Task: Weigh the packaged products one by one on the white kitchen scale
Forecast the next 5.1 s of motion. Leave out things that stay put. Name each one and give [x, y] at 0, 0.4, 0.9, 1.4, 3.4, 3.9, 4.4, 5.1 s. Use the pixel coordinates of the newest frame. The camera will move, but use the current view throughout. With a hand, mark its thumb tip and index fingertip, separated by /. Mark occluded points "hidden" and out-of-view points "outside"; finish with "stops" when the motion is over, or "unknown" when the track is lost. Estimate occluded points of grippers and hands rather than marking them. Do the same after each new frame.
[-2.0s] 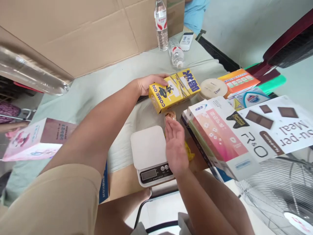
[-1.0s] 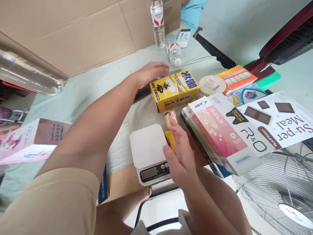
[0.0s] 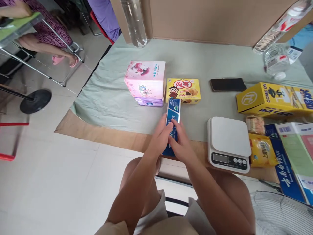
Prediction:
blue toothpaste box: [172, 124] [209, 128] [241, 133] [234, 130] outside outside stops
left hand: [171, 123]/[169, 114] [209, 146]/[207, 116] [248, 137]/[240, 118] [239, 136]/[228, 118] unknown
right hand: [166, 135]/[169, 121] [201, 148]/[202, 126] [256, 137]/[241, 123] [246, 140]/[245, 125] outside outside outside [189, 94]/[193, 97]

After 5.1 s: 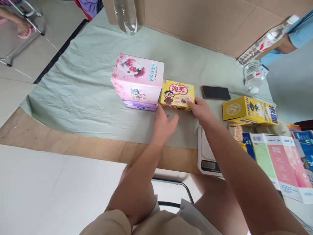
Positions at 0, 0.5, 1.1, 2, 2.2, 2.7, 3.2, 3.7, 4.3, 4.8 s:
yellow cream puff box: [177, 95] [226, 110] [234, 145] [244, 151] [280, 167] outside [271, 104] stops
pink floral glass cup box: [138, 79] [138, 79] [138, 79] [138, 79] [138, 79] [138, 79] [138, 79] [138, 79] [149, 77] [239, 142]
left hand: [175, 115]/[161, 102] [199, 129]/[201, 123] [203, 132]/[201, 137] [222, 137]/[213, 127] [243, 149]/[231, 136] [299, 98]/[292, 103] [266, 92]/[254, 96] [127, 98]/[130, 103] [100, 89]/[118, 82] [226, 144]/[214, 136]
right hand: [183, 100]/[185, 103] [240, 121]/[241, 110] [259, 169]/[258, 158] [264, 162]/[260, 150] [307, 179]/[307, 158] outside [297, 103]/[297, 97] [174, 103]/[179, 78] [146, 108]/[168, 52] [226, 159]/[268, 134]

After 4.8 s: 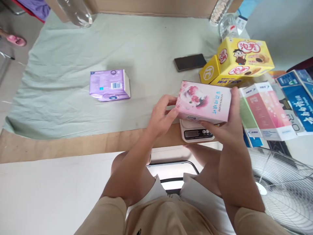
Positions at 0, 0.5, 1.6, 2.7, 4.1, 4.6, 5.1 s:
pink floral glass cup box: [203, 103] [208, 101] outside outside [286, 89] [297, 92] [297, 92]
left hand: [181, 107]/[180, 105] [185, 111]/[179, 97] outside outside/[312, 75] outside outside [106, 101]/[109, 104]
right hand: [197, 124]/[230, 86] [217, 123]/[244, 92] unknown

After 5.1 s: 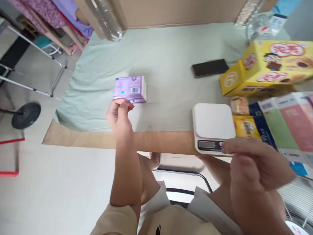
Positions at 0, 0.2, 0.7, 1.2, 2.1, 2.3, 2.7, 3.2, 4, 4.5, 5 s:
purple tissue pack: [130, 89] [130, 89] [144, 89] [222, 119] [223, 117] [222, 116] [219, 116] [246, 99] outside outside outside
left hand: [126, 103]/[128, 107] [115, 101]/[112, 97] [119, 105]/[128, 97] [205, 129]/[201, 130] [206, 140]/[197, 100] [207, 139]/[200, 102] [208, 137]/[198, 99] [258, 130]/[253, 60] outside unknown
right hand: [230, 156]/[220, 152] [171, 127]/[169, 119] [153, 101]/[160, 84] [238, 136]/[247, 117] [254, 128]/[256, 119] [249, 127]/[248, 118] [249, 130]/[243, 117] [268, 118]/[243, 105] outside/[305, 87] unknown

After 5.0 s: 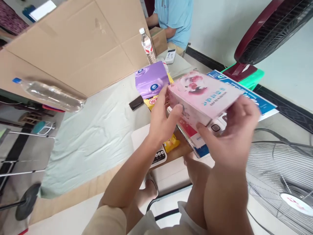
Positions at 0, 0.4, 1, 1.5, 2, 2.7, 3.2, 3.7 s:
pink floral glass cup box: [203, 98] [140, 140] [153, 135] [155, 134] [157, 132] [159, 131] [139, 133] [113, 155]
left hand: [179, 109]/[172, 86] [115, 167]/[114, 152] [127, 165]/[124, 146] [140, 161]/[127, 138] [142, 157]/[130, 138] [143, 157]/[132, 138] [115, 167]/[104, 148] [64, 190]/[76, 177]

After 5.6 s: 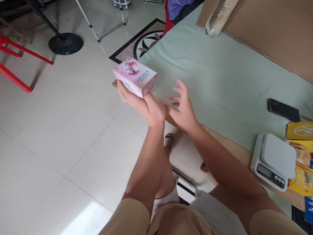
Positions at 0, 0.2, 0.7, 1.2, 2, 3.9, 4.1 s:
pink and white toothpaste box: outside outside outside outside [274, 145] [180, 94] [185, 97]
right hand: [163, 105]/[175, 82] [237, 151]/[244, 143] outside outside [284, 169]/[298, 167] [180, 114]/[185, 105] [180, 116]/[187, 107]

